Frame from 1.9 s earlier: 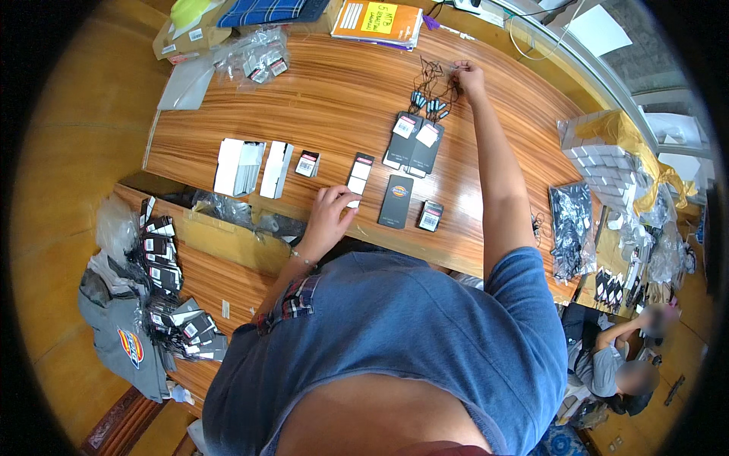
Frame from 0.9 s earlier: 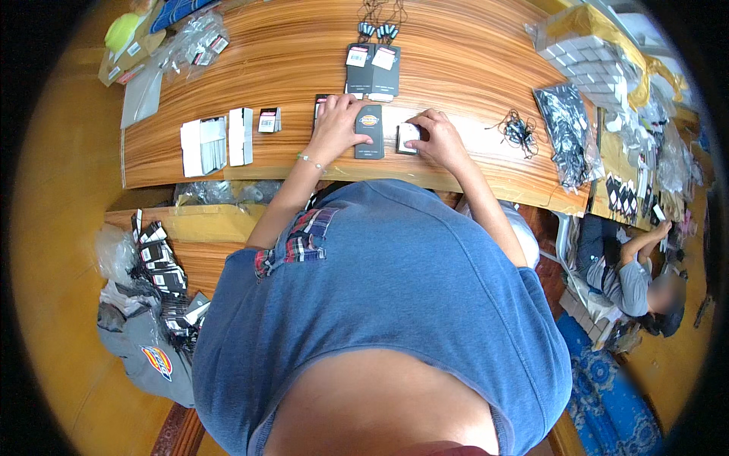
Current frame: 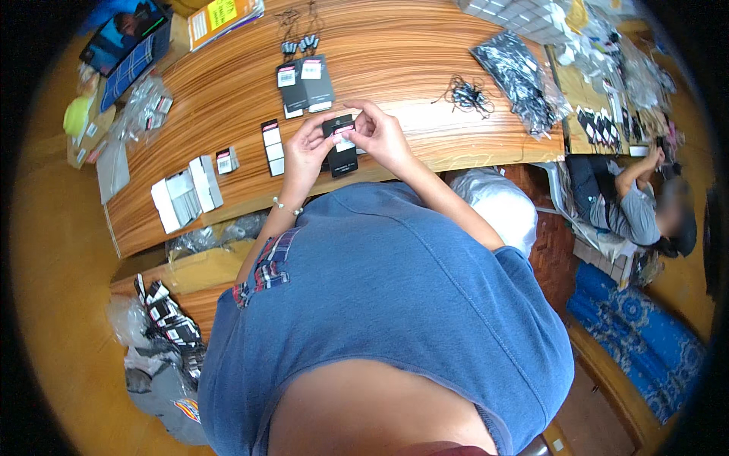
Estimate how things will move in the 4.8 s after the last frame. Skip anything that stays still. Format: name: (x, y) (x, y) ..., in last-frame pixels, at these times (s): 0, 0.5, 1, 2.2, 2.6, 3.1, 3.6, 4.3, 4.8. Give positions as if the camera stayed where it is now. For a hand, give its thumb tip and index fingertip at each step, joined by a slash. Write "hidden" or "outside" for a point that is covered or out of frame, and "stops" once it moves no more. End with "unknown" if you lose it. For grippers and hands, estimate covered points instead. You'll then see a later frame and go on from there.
dark gray branded hang tag: (341, 141) (358, 141) (394, 135) (429, 110) (398, 77) (396, 87) (392, 86) (400, 74) (382, 76)
small barcode tag: (343, 138) (358, 131) (400, 127) (436, 105) (402, 70) (403, 74) hidden hidden hidden
black string with plastic seal: hidden (462, 92) (481, 92) (463, 95) (412, 100) (408, 100) (404, 100) (396, 108) (393, 103)
left hand: (338, 138)/(334, 114) (348, 131)/(349, 113) (390, 125)/(389, 116) (433, 96)/(438, 88) (398, 70)/(392, 55) (399, 74)/(395, 62) (399, 76)/(398, 66) (394, 83)/(396, 73) (389, 92)/(400, 84)
right hand: (348, 133)/(348, 108) (456, 103)/(457, 101) (494, 73)/(495, 66) (494, 55)/(496, 47) (417, 70)/(421, 63) (412, 70)/(417, 64) (410, 71)/(419, 63) (404, 74)/(405, 57) (432, 57)/(429, 56)

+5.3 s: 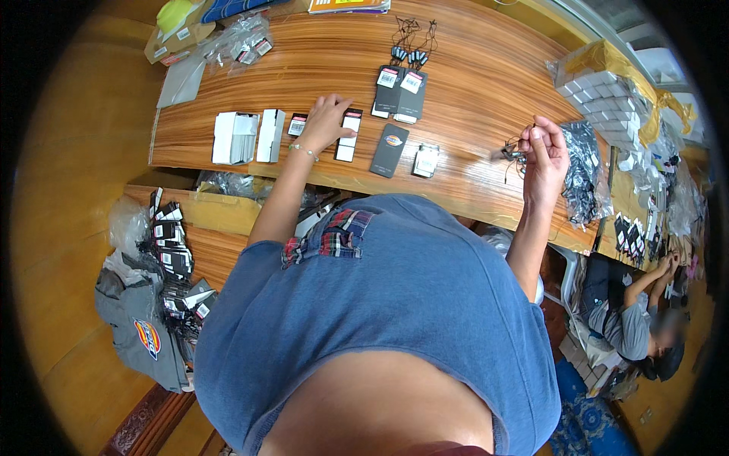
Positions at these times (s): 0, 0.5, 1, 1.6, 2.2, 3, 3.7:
dark gray branded hang tag: (505, 153) (490, 158) (475, 160) (468, 164) (472, 160) (497, 173) hidden
black string with plastic seal: (511, 150) (500, 155) (490, 164) (496, 143) hidden hidden (485, 161)
narrow white label strip: (349, 135) (360, 131) (347, 137) (348, 130) (478, 151) (505, 148) (478, 126)
left hand: (355, 131)/(354, 103) (362, 121)/(360, 106) (346, 118)/(342, 108) (351, 109)/(345, 101) (480, 137)/(481, 124) (492, 144)/(497, 136) (487, 152)/(495, 148)
right hand: (535, 129)/(537, 118) (515, 120)/(520, 106) (517, 132)/(520, 120) (499, 137)/(502, 124) (491, 140)/(504, 130) (506, 142)/(518, 135) (560, 144)/(555, 142)

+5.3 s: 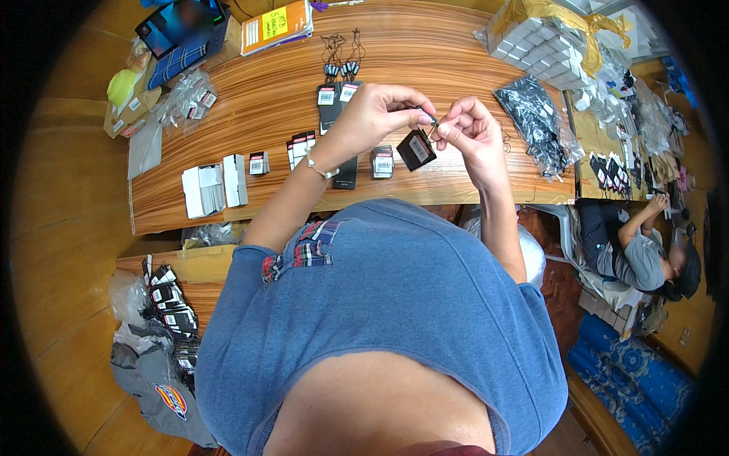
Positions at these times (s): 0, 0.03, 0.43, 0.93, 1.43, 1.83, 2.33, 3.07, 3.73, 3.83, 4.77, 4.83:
dark gray branded hang tag: (416, 149) (416, 153) (401, 149) (419, 143) (361, 137) (328, 110) stops
dark gray branded hang tag: (346, 173) (346, 173) (346, 173) (346, 173) (346, 173) (346, 173) (346, 173) (346, 173) (337, 159) (335, 160) (368, 141) (372, 137)
small barcode tag: (419, 148) (419, 150) (410, 144) (423, 131) (360, 119) (324, 95) stops
small barcode tag: (383, 163) (383, 163) (383, 163) (383, 163) (383, 163) (383, 163) (383, 163) (383, 163) (384, 162) (388, 157) (370, 156) (370, 151)
black string with plastic seal: (432, 120) (432, 120) (437, 124) (470, 108) (388, 75) (332, 65) stops
left hand: (425, 116)/(431, 113) (425, 117)/(431, 113) (432, 124)/(437, 124) (419, 124)/(428, 114) (364, 123)/(365, 95) (328, 100)/(325, 84) (328, 109)/(311, 90) (343, 169)/(339, 145) (346, 173)/(339, 145) (346, 173)/(338, 146) (367, 150)/(364, 132) (364, 147)/(362, 131)
right hand: (442, 124)/(448, 116) (442, 125)/(448, 117) (438, 127)/(440, 119) (457, 104)/(448, 105) (413, 36)/(405, 52) (348, 7)/(344, 20) (336, 35)/(340, 43) (370, 79)/(366, 77) (388, 163)/(388, 147) (389, 164)/(389, 148) (375, 152)/(378, 135) (392, 148)/(394, 133)

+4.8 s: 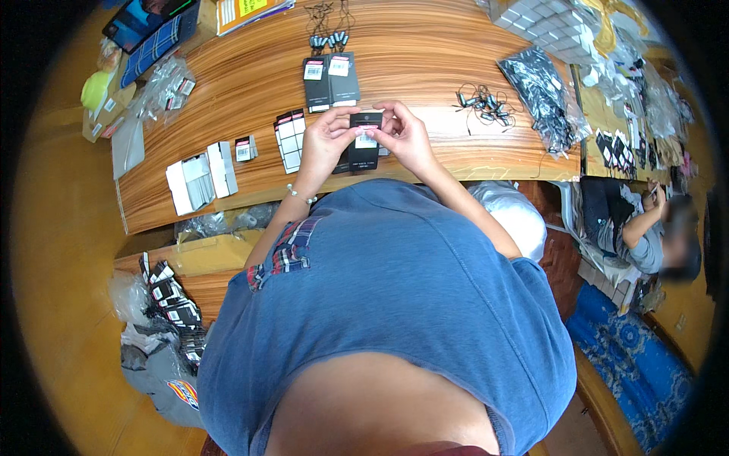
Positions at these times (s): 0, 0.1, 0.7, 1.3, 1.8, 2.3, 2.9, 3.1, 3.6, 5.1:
dark gray branded hang tag: (364, 140) (365, 138) (381, 137) (445, 127) (429, 137) (421, 136) (412, 108) (411, 114) (405, 116) (398, 90)
small barcode tag: (366, 137) (366, 131) (379, 132) (443, 124) (432, 132) (422, 127) (413, 96) (414, 100) hidden hidden
black string with plastic seal: hidden hidden (499, 113) (459, 110) (439, 103) (428, 98) (428, 111) (428, 115) (428, 125) (406, 146)
left hand: (362, 129)/(358, 109) (359, 126)/(356, 108) (371, 126)/(372, 116) (448, 116)/(454, 112) (428, 117)/(437, 111) (417, 109)/(424, 105) (408, 86)/(402, 78) (412, 88)/(408, 84) (418, 97)/(413, 90) (419, 118)/(426, 112)
right hand: (371, 131)/(373, 111) (389, 124)/(390, 108) (505, 111)/(506, 110) (464, 101)/(459, 94) (496, 90)/(489, 70) (502, 73)/(498, 71) (429, 96)/(432, 98) (429, 96)/(430, 99) (428, 94)/(430, 100) (443, 85)/(441, 88)

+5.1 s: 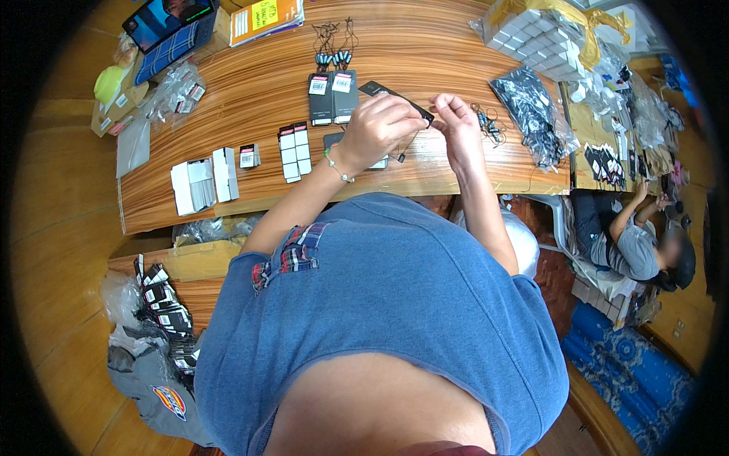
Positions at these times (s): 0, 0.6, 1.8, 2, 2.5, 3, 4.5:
dark gray branded hang tag: (396, 100) (385, 102) hidden hidden (401, 135) hidden (388, 130)
black string with plastic seal: (402, 156) hidden (434, 130) (419, 136) (411, 139) (403, 143) hidden
narrow white label strip: (289, 154) (289, 154) (287, 155) (296, 144) (387, 118) (389, 123) (409, 90)
left hand: (415, 128)/(421, 123) (410, 131)/(416, 126) (289, 145)/(281, 124) (294, 131)/(290, 119) (396, 114)/(392, 103) (398, 117)/(396, 107) (404, 112)/(399, 90)
right hand: (436, 99)/(435, 102) (423, 120)/(422, 119) (462, 92)/(463, 81) (433, 103)/(431, 92) (408, 110)/(414, 101) (414, 112)/(423, 102) (475, 87)/(464, 89)

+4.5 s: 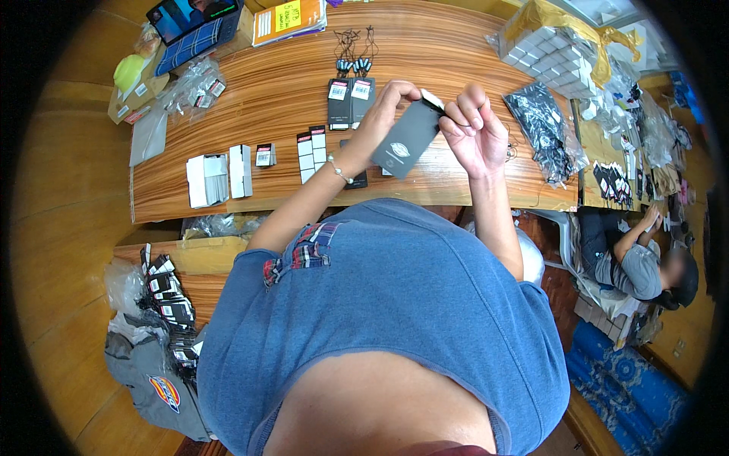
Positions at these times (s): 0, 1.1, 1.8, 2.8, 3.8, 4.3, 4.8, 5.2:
dark gray branded hang tag: (407, 138) (404, 131) (416, 131) (423, 137) (418, 139) (412, 155) (402, 142) (380, 130)
small barcode tag: hidden (411, 111) (417, 125) (420, 136) (421, 134) (416, 141) (399, 127) (380, 116)
black string with plastic seal: hidden (429, 101) (427, 100) (429, 109) (446, 93) (441, 103) (414, 89) (403, 76)
left hand: (422, 122)/(418, 100) (412, 98)/(421, 87) (416, 98)/(424, 88) (415, 103)/(425, 98) (423, 115)/(426, 92) (410, 128)/(407, 111) (400, 126)/(401, 108) (379, 114)/(380, 100)
right hand: (491, 101)/(482, 102) (441, 105)/(444, 94) (443, 106)/(449, 97) (436, 112)/(444, 104) (448, 99)/(442, 91) (454, 89)/(449, 81) (427, 78)/(419, 76) (433, 31)/(426, 29)

